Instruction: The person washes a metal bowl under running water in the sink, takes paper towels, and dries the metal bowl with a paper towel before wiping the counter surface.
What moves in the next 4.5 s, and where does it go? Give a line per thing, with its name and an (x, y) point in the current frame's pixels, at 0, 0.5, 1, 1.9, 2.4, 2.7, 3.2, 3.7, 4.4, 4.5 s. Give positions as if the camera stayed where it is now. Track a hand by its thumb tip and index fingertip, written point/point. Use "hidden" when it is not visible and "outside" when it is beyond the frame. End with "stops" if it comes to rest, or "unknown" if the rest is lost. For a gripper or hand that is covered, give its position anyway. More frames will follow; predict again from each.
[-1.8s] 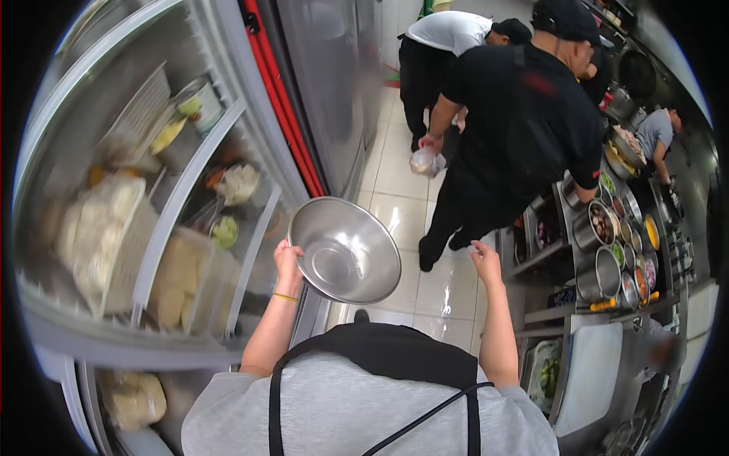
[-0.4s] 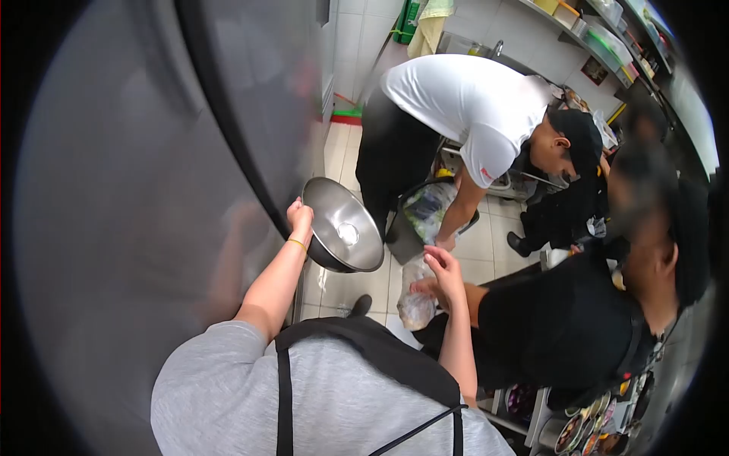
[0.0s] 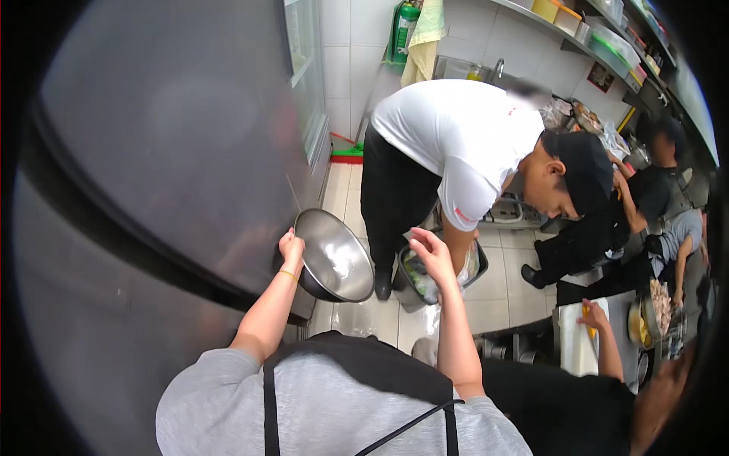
stainless steel bowl: (334, 255) (344, 203) (347, 159) (428, 85) (455, 87) (467, 91) (485, 92) (493, 96) (494, 92) (493, 90)
left hand: (300, 242)/(295, 243) (316, 191)/(315, 190) (324, 145)/(323, 145) (400, 73)/(395, 69) (434, 72)/(434, 70) (447, 78)/(444, 75) (479, 85)/(479, 82) (470, 85)/(469, 83) stops
right hand: (412, 243)/(413, 230) (382, 153)/(383, 144) (408, 144)/(402, 138) (442, 106)/(444, 103) (450, 93)/(450, 94) (479, 88)/(480, 90) (496, 58)/(497, 58) (475, 56)/(478, 60) stops

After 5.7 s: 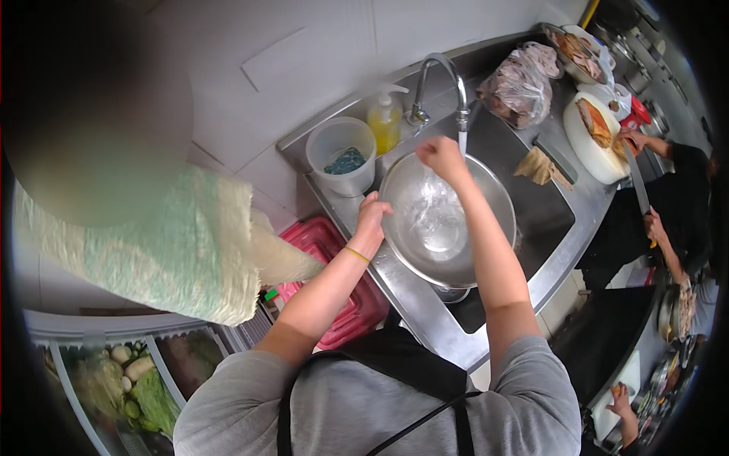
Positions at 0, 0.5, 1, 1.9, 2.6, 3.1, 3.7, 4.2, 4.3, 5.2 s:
stainless steel bowl: (445, 219) (437, 227) (423, 228) (427, 226) (435, 219) (451, 213) (445, 207) (450, 209) (449, 206) (467, 209)
blue-green scrub sponge: (345, 161) (341, 163) (431, 213) (423, 177) (436, 187) (415, 233) (430, 260) (407, 175) (446, 167) (498, 191)
left hand: (389, 210)/(385, 201) (378, 225)/(375, 214) (366, 218)/(360, 213) (367, 215)/(359, 210) (387, 204)/(376, 201) (416, 194)/(411, 196) (413, 185)/(405, 185) (411, 197)/(403, 193) (410, 194)/(402, 189) (478, 157)/(466, 142)
right hand: (422, 153)/(422, 150) (347, 157)/(342, 150) (447, 227)/(439, 216) (434, 194)/(427, 182) (431, 218)/(430, 198) (417, 240)/(411, 227) (443, 265)/(439, 259) (403, 185)/(420, 166) (428, 180)/(440, 162) (489, 190)/(490, 186)

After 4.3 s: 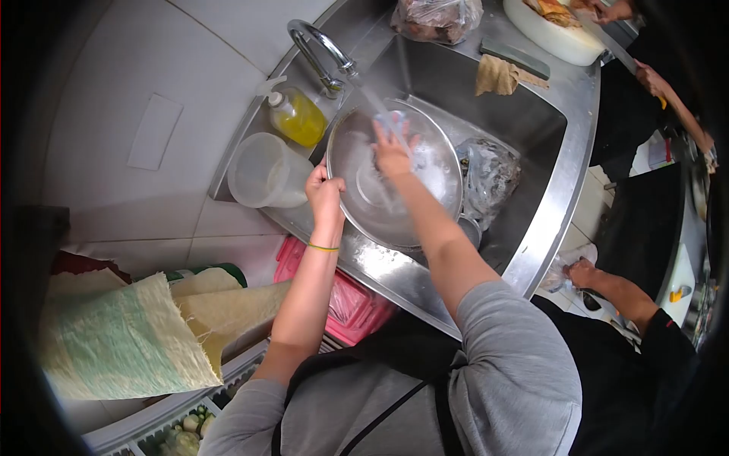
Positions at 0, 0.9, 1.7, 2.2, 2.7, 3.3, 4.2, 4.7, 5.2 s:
stainless steel bowl: (394, 173) (421, 166) (400, 133) (400, 120) (394, 149) (399, 148) (384, 161) (388, 151) (428, 141)
blue-green scrub sponge: (390, 123) (451, 125) (389, 104) (424, 186) (446, 109) (387, 128) (275, 176) stops
left hand: (343, 182)/(330, 183) (407, 101)/(389, 89) (359, 100)/(362, 125) (342, 112)/(357, 121) (354, 139)/(356, 158) (359, 139)/(370, 151) (352, 148)/(362, 165) (343, 139)/(357, 152) (345, 116)/(362, 118)
right hand: (374, 148)/(375, 123) (435, 133)/(437, 128) (371, 121)/(373, 106) (441, 157)/(423, 156) (441, 104)/(437, 103) (442, 146)/(434, 142) (380, 96)/(371, 99) (353, 104)/(354, 95) (506, 117)/(490, 122)

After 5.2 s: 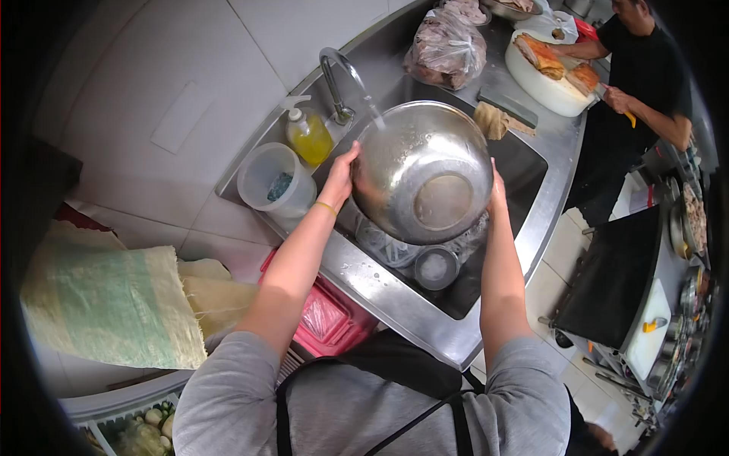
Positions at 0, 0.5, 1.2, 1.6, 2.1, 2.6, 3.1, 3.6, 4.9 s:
stainless steel bowl: (423, 173) (446, 186) (390, 194) (391, 175) (392, 187) (405, 199) (402, 183) (398, 180) (418, 206)
left hand: (355, 141)/(368, 145) (388, 132)/(405, 146) (346, 177)/(331, 178) (349, 164)/(340, 165) (350, 175)/(344, 173) (357, 189)/(353, 180) (364, 172)/(353, 172) (361, 171)/(348, 171) (389, 158)/(381, 164)
right hand: (492, 159)/(478, 162) (500, 169)/(507, 187) (373, 140)/(363, 142) (397, 210)/(397, 216) (398, 202)/(400, 200) (348, 155)/(348, 159) (404, 197)/(409, 200) (417, 179)/(416, 183) (468, 193)/(461, 204)

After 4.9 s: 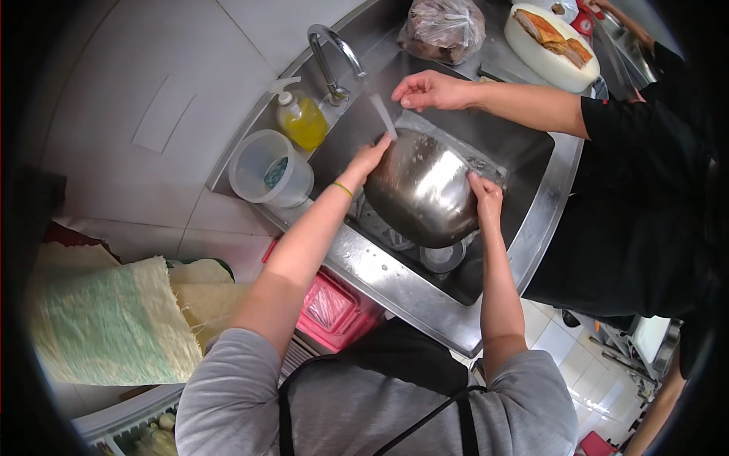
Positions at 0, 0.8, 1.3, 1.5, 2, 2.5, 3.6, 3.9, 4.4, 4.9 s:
stainless steel bowl: (423, 188) (376, 172) (394, 183) (390, 182) (400, 182) (455, 206) (520, 454) (538, 422) (576, 398) (580, 394)
left hand: (389, 138)/(381, 145) (335, 169)/(324, 170) (351, 177)/(341, 178) (348, 175)/(337, 176) (397, 125)/(392, 128) (350, 162)/(358, 157) (475, 332)/(481, 324) (530, 392)/(531, 389) (582, 380)/(580, 374) (624, 368)/(623, 365)
right hand: (475, 173)/(468, 184) (383, 118)/(378, 114) (363, 136)/(359, 141) (406, 171)/(411, 176) (422, 184)/(421, 189) (528, 223)/(513, 223) outside (554, 430)/(544, 427) (588, 405)/(584, 401) (582, 413)/(578, 409)

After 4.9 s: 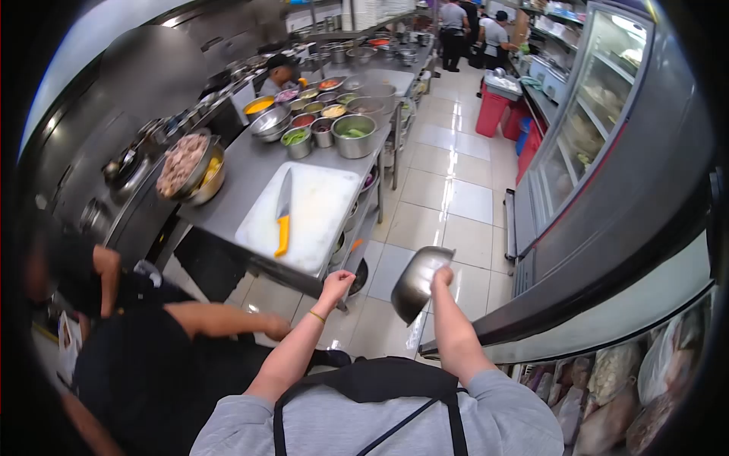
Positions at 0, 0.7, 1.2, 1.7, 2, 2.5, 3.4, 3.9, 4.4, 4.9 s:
stainless steel bowl: (419, 283) (480, 235) (506, 190) (527, 192) (518, 156) (509, 102) (496, 80) (479, 63) (494, 61) (499, 65)
left hand: (354, 277)/(353, 278) (409, 177)/(409, 179) (440, 143)/(440, 147) (431, 143)/(430, 139) (415, 161)/(410, 163) (440, 117)/(436, 118) (477, 84)/(477, 85) (470, 55)/(470, 53) (483, 53)/(484, 52) (489, 55)/(490, 54)
right hand: (444, 263)/(440, 268) (502, 232)/(498, 242) (534, 185)/(534, 200) (546, 192)/(542, 203) (539, 155)/(538, 164) (519, 103)/(521, 111) (497, 73)/(502, 74) (530, 78)/(532, 81) (539, 71)/(541, 72) (541, 83)/(544, 83)

